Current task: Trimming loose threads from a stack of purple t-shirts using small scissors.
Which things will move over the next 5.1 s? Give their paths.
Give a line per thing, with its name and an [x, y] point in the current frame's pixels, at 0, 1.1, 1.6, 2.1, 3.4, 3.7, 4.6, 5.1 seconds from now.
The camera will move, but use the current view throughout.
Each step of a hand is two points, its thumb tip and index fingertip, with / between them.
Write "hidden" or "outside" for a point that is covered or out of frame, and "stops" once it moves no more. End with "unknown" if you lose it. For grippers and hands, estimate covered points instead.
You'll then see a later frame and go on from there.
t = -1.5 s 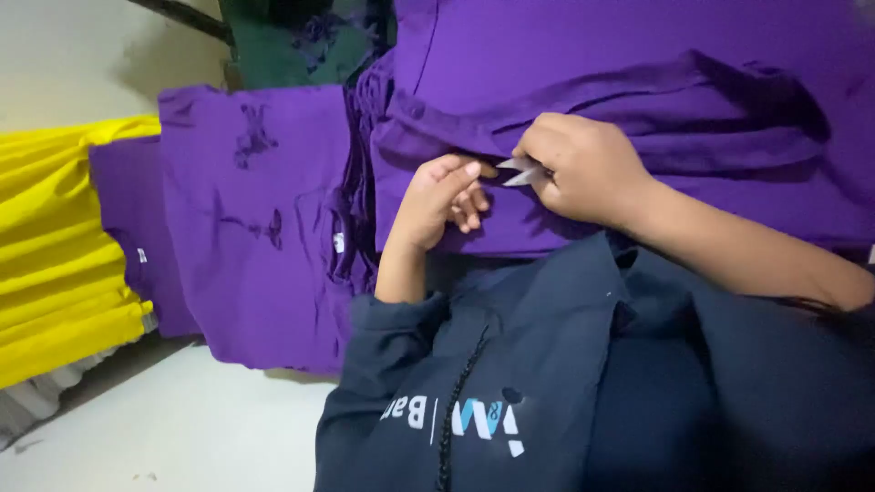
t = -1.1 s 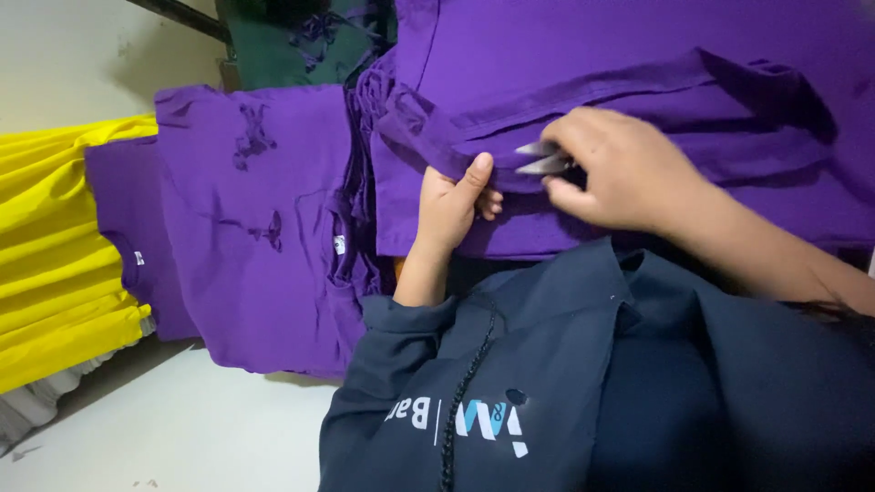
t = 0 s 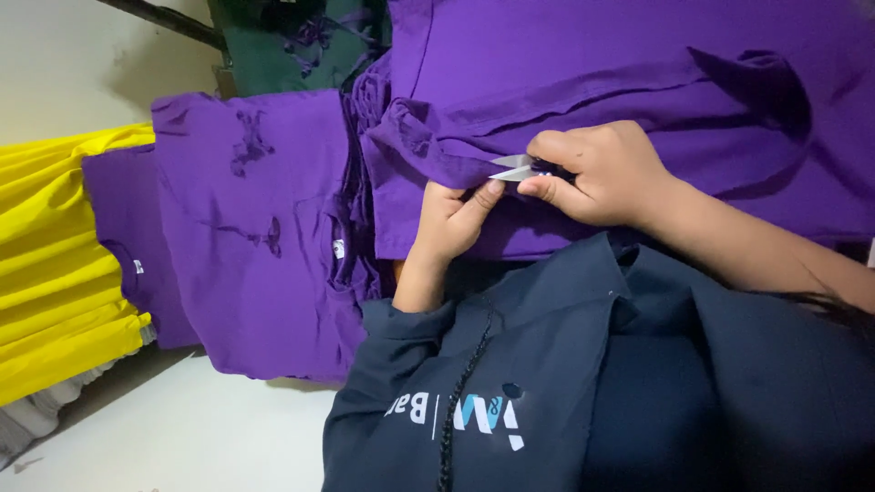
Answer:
small thread snips: [528, 167] [527, 169] [518, 181] [513, 199] [497, 157] [498, 155] [499, 154] [490, 150]
purple t-shirt: [612, 93] [607, 94] [608, 96] [607, 84] [651, 94] [639, 82] [652, 73] [617, 68]
left hand: [499, 180]/[506, 167] [527, 191]/[532, 169] [440, 132]/[450, 147] [467, 115]/[473, 137] [460, 158]/[460, 132] [461, 158]/[455, 128] [465, 148]/[467, 124] [451, 156]/[451, 135]
right hand: [525, 187]/[535, 164] [525, 181]/[529, 173] [515, 191]/[523, 183] [521, 207]/[518, 190] [500, 177]/[514, 170] [501, 174]/[518, 167] [506, 166]/[496, 147] [497, 167]/[490, 135]

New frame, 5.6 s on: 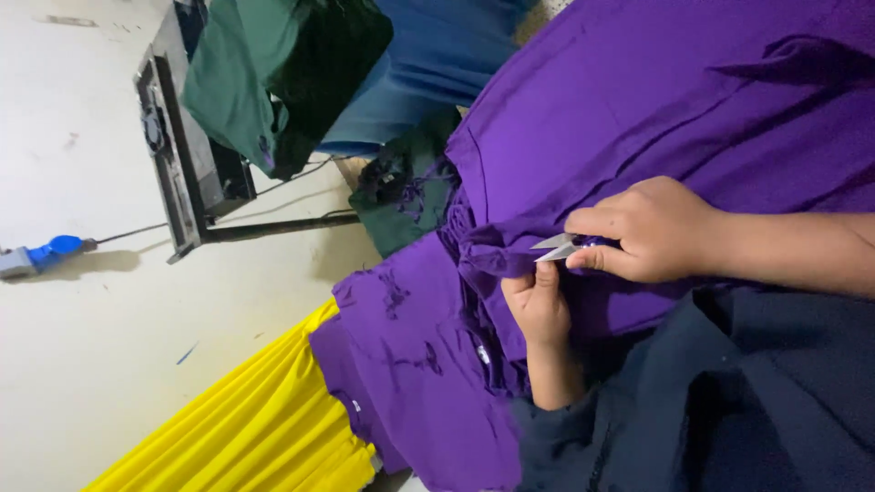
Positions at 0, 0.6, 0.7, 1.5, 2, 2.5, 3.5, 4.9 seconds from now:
purple t-shirt: [643, 134] [602, 149] [559, 178] [535, 219] [535, 218] [539, 213] [539, 214] [533, 220]
left hand: [544, 259]/[536, 237] [548, 253]/[550, 237] [545, 257]/[545, 242] [556, 272]/[567, 260] [559, 273]/[552, 257] [557, 268]/[540, 248] [581, 269]/[559, 242] [581, 282]/[561, 256]
right hand: [575, 260]/[562, 230] [567, 264]/[566, 241] [564, 261]/[563, 240] [557, 265]/[566, 254] [556, 270]/[561, 252] [553, 274]/[558, 256] [559, 268]/[568, 251] [551, 269]/[564, 258]

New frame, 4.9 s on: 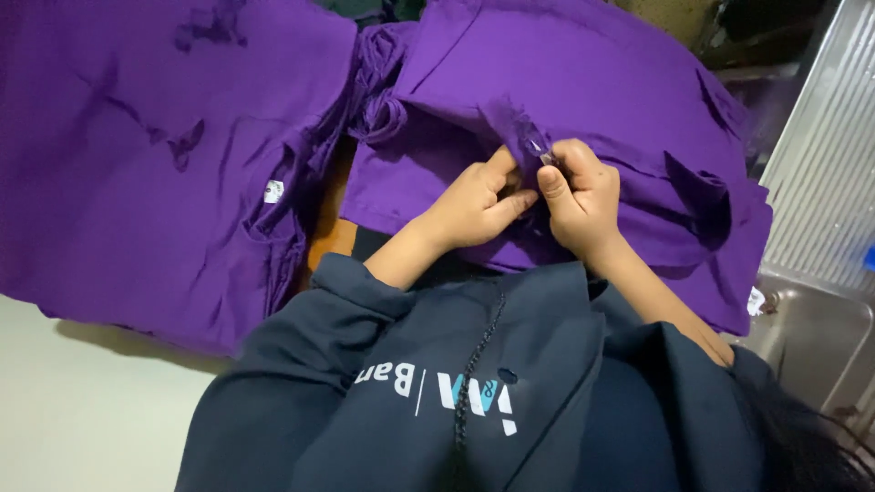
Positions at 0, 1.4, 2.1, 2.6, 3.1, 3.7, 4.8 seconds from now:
small thread snips: [548, 160] [554, 153] [549, 161] [557, 162] [803, 250] [833, 233] [795, 279]
purple t-shirt: [561, 113] [574, 112] [570, 114] [569, 115] [611, 139] [665, 157] [650, 183]
left hand: [530, 197]/[539, 164] [513, 152]/[528, 162] [521, 172]/[536, 177] [523, 181]/[545, 180] [392, 152]/[393, 148] [412, 119]/[414, 107] [612, 207]/[600, 202]
right hand: [544, 165]/[542, 167] [547, 163]/[549, 153] [541, 174]/[545, 160] [557, 172]/[553, 177] [823, 197]/[813, 240] [805, 235]/[814, 221] [773, 267]/[793, 262]

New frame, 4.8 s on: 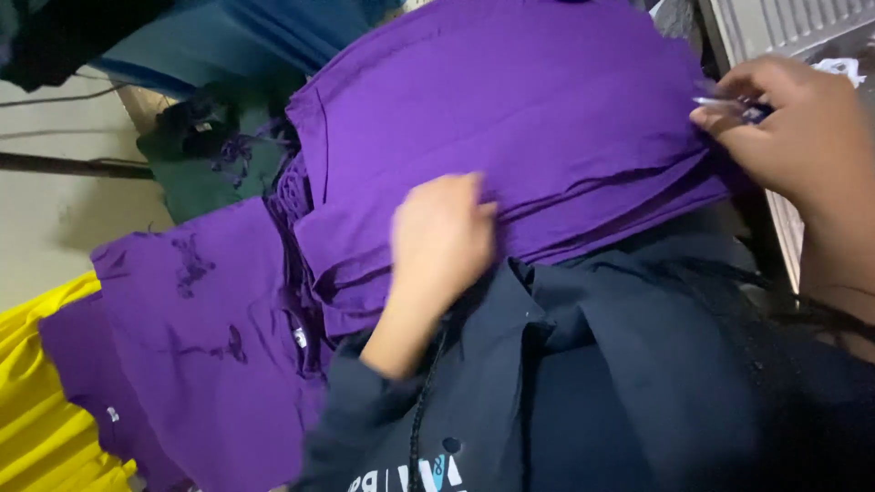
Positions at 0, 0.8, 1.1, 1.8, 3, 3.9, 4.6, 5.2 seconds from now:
small thread snips: [736, 108] [770, 91] [726, 110] [716, 136] [692, 138] [688, 140] [685, 143] [682, 146]
purple t-shirt: [506, 150] [526, 127] [524, 120] [529, 115] [521, 116] [518, 119] [510, 119] [505, 121]
left hand: [478, 205]/[470, 204] [673, 116]/[679, 127] [688, 118]/[672, 136] [679, 107]/[659, 133] [682, 111]/[679, 136] [678, 114]/[681, 133] [654, 136]/[666, 128] [651, 136]/[668, 125]
right hand: [701, 116]/[723, 91] [715, 116]/[718, 103] [713, 124]/[715, 96] [722, 155]/[745, 122] [722, 139]/[721, 130] [715, 135]/[717, 128] [714, 132]/[711, 133] [705, 136]/[708, 135]

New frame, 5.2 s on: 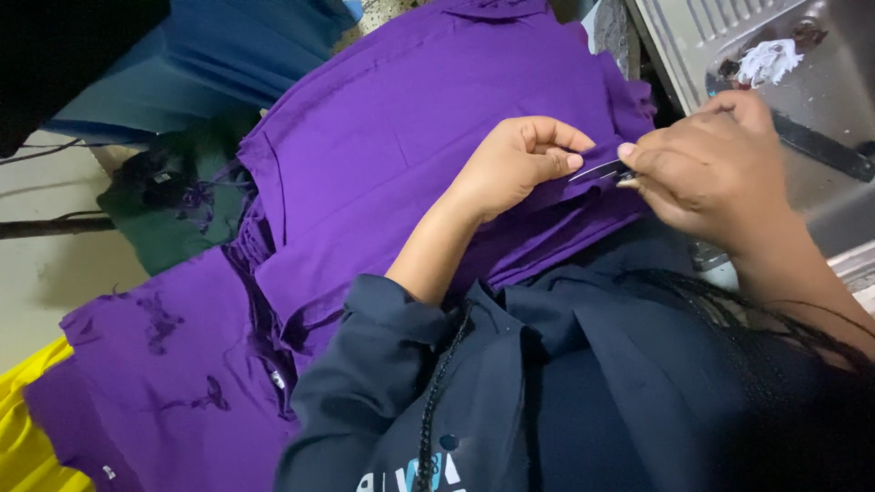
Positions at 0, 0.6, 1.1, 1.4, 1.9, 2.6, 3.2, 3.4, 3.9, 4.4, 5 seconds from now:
small thread snips: [607, 169] [572, 185] [562, 191] [555, 189] [553, 194] [532, 204] [527, 205] [516, 210] [502, 217] [495, 225] [477, 232]
purple t-shirt: [437, 161] [434, 161] [427, 167] [424, 165] [424, 168] [425, 167] [415, 171] [410, 172] [407, 178] stops
left hand: [578, 162]/[592, 150] [574, 158]/[590, 143] [552, 178]/[556, 165] [553, 176]/[557, 165] [552, 175]/[552, 164] [539, 170]/[547, 159] [499, 199]/[504, 191] [495, 200]/[500, 192] [492, 199]/[498, 195] [489, 199]/[496, 193] [467, 212]/[473, 197]
right hand: [627, 158]/[628, 159] [591, 164]/[594, 179] [574, 171]/[578, 182] [569, 172]/[568, 179] [564, 175]/[561, 184] [543, 180]/[543, 192] [542, 179]/[542, 192] [533, 185]/[532, 198] [514, 195]/[516, 207] [504, 202]/[511, 215] [485, 210]/[490, 222]

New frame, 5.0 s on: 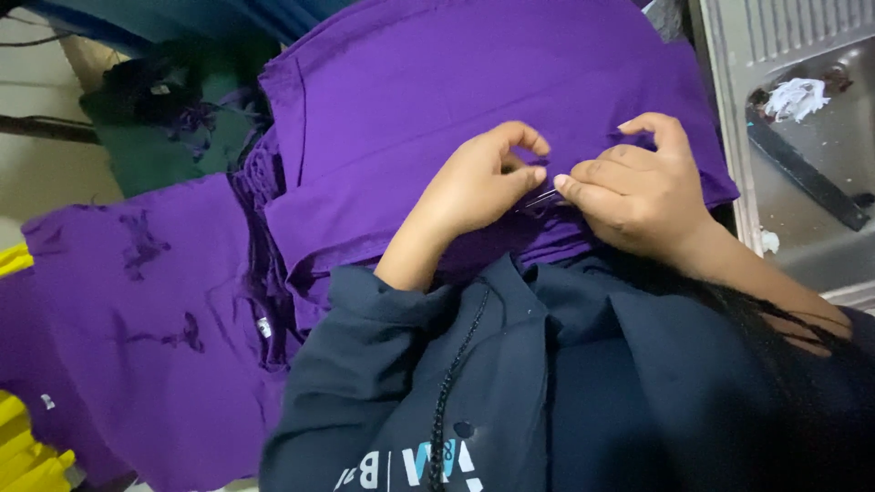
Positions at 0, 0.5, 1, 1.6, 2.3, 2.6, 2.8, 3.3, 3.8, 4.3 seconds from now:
small thread snips: [550, 197] [539, 199] [529, 203] [499, 208] [485, 216] [465, 219] [466, 213] [483, 203] [470, 212] [490, 200]
purple t-shirt: [476, 128] [474, 130] [472, 129] [467, 133] [456, 138] stops
left hand: [536, 175]/[543, 161] [512, 184]/[521, 175] [513, 180]/[523, 174] [478, 201]/[482, 184] [460, 200]/[467, 192] [453, 196]/[461, 187] [453, 194]/[457, 184] [447, 194]/[452, 185] [451, 199]/[456, 192] [450, 197]/[465, 184]
right hand: [567, 174]/[565, 188] [561, 171]/[559, 185] [539, 181]/[542, 191] [509, 186]/[523, 199] [495, 192]/[501, 201] [473, 197]/[479, 207] [469, 195]/[480, 203] [499, 188]/[503, 185] [485, 189]/[482, 194] [506, 194]/[507, 182]

